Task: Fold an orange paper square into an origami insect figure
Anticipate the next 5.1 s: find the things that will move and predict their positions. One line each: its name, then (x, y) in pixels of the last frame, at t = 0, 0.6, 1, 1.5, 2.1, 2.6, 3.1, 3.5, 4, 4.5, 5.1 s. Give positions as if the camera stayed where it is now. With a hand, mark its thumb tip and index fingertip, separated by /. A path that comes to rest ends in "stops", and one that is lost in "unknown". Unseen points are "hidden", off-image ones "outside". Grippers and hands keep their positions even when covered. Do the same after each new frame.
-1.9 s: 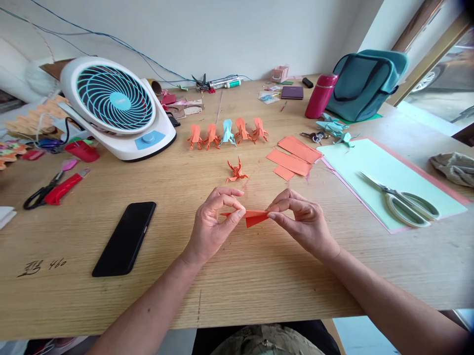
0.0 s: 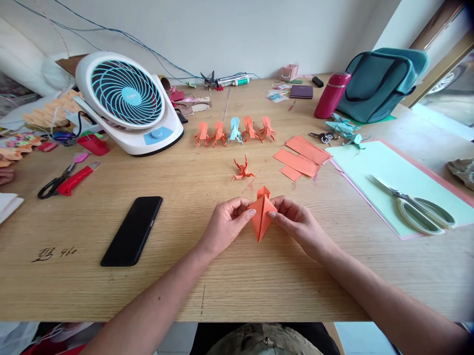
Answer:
orange folded origami paper: (261, 212) (264, 209) (263, 210) (262, 220) (265, 218) (262, 217) (266, 213) (270, 215) (261, 231) (261, 232) (263, 226)
left hand: (258, 211)/(257, 214) (257, 221)/(265, 200) (250, 215)/(265, 197) (256, 213)/(268, 202) (283, 256)/(272, 201) (273, 234)/(272, 202) (264, 224)/(269, 204) (272, 230)/(277, 204) (262, 211)/(273, 215) (260, 208)/(281, 222) (255, 207)/(283, 214)
right hand: (267, 214)/(267, 215) (268, 211)/(268, 199) (271, 211)/(272, 189) (274, 214)/(264, 199) (277, 208)/(271, 202) (277, 206)/(272, 211) (276, 204)/(287, 221) (277, 203)/(277, 210) (271, 215)/(273, 222) (270, 215)/(273, 222) (270, 215)/(266, 197)

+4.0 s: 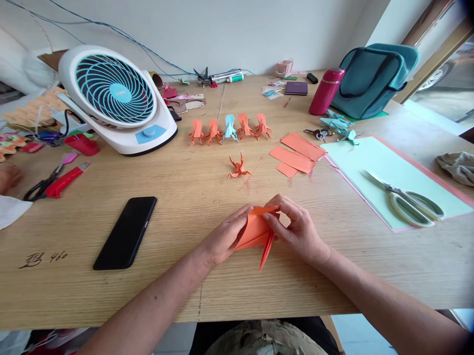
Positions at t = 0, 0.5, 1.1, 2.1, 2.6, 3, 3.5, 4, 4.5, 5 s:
left hand: (258, 209)/(269, 212) (256, 206)/(277, 219) (251, 205)/(279, 211) (252, 207)/(274, 236) (250, 205)/(273, 239) (253, 208)/(271, 240) (255, 212)/(277, 240) (265, 215)/(282, 221) (264, 221)/(279, 220) (266, 224)/(279, 216)
right hand: (267, 212)/(269, 219) (266, 212)/(269, 219) (266, 213)/(261, 195) (263, 217)/(256, 209) (264, 216)/(261, 218) (264, 215)/(273, 225) (263, 212)/(265, 219) (265, 213)/(268, 222) (267, 213)/(262, 222) (268, 215)/(257, 221)

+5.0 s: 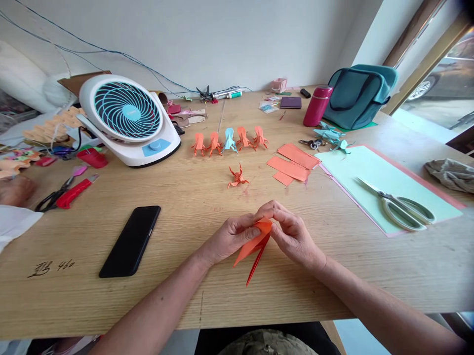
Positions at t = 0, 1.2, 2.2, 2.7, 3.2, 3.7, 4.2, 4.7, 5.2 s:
orange folded origami paper: (257, 241) (259, 243) (259, 245) (260, 244) (260, 240) (251, 221) (255, 222) (258, 221) (258, 219)
left hand: (263, 229)/(276, 222) (267, 230)/(277, 238) (267, 232)/(263, 243) (267, 234)/(262, 246) (262, 227)/(271, 224) (245, 214)/(256, 204) (245, 215)/(257, 205) (244, 215)/(251, 210) (247, 215)/(251, 215)
right hand: (265, 220)/(255, 226) (267, 216)/(269, 224) (270, 218)/(269, 223) (273, 220)/(272, 226) (273, 217)/(268, 207) (260, 213)/(248, 217) (260, 215)/(251, 223) (259, 217)/(254, 219) (254, 225)/(254, 217)

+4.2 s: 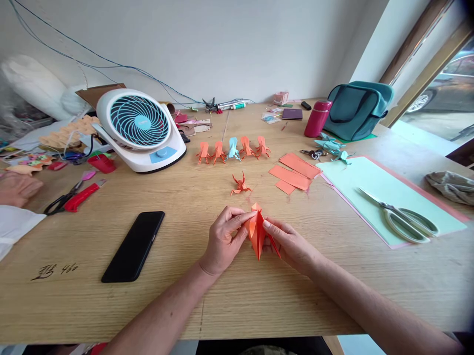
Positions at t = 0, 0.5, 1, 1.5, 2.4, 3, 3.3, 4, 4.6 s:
left hand: (248, 223)/(260, 213) (247, 223)/(254, 218) (249, 223)/(253, 223) (255, 227)/(257, 224) (256, 229)/(259, 228) (255, 226)/(260, 229) (252, 222)/(259, 225) (244, 221)/(253, 224) (252, 227)/(261, 227)
right hand: (262, 223)/(253, 231) (261, 224)/(256, 227) (256, 233)/(257, 225) (261, 227)/(263, 229) (258, 228)/(269, 234) (259, 228)/(270, 234) (258, 230)/(265, 234) (263, 226)/(262, 228) (263, 226)/(263, 220)

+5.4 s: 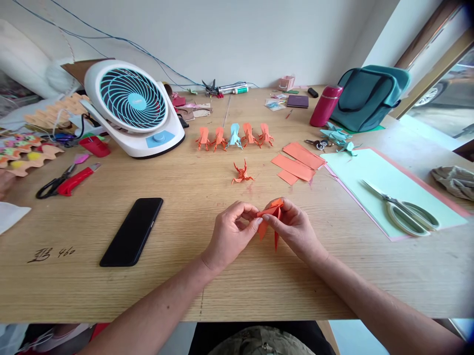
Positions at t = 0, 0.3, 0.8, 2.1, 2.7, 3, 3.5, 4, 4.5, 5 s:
orange folded origami paper: (270, 216) (270, 216) (271, 215) (279, 215) (281, 211) (281, 211) (277, 214) (263, 219) (260, 231) (258, 225)
left hand: (260, 219)/(259, 218) (262, 219)/(256, 221) (261, 219)/(262, 223) (271, 230)/(268, 230) (270, 233)/(271, 228) (265, 227)/(267, 227) (268, 231)/(267, 221) (251, 214)/(256, 214) (256, 218)/(262, 222) (253, 212)/(254, 217)
right hand: (262, 216)/(267, 215) (261, 216)/(268, 216) (262, 215)/(267, 217) (271, 207)/(273, 209) (277, 203)/(277, 205) (279, 202)/(279, 203) (277, 203)/(278, 206) (271, 209)/(272, 213) (263, 219)/(267, 225) (265, 215)/(266, 222)

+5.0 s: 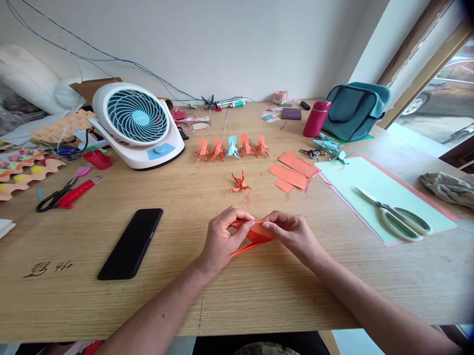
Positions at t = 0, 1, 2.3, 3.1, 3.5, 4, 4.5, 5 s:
right hand: (263, 223)/(264, 231) (266, 221)/(265, 229) (268, 222)/(269, 231) (271, 220)/(272, 230) (271, 219)/(273, 229) (270, 220)/(272, 230) (271, 221)/(274, 231) (267, 224)/(265, 229)

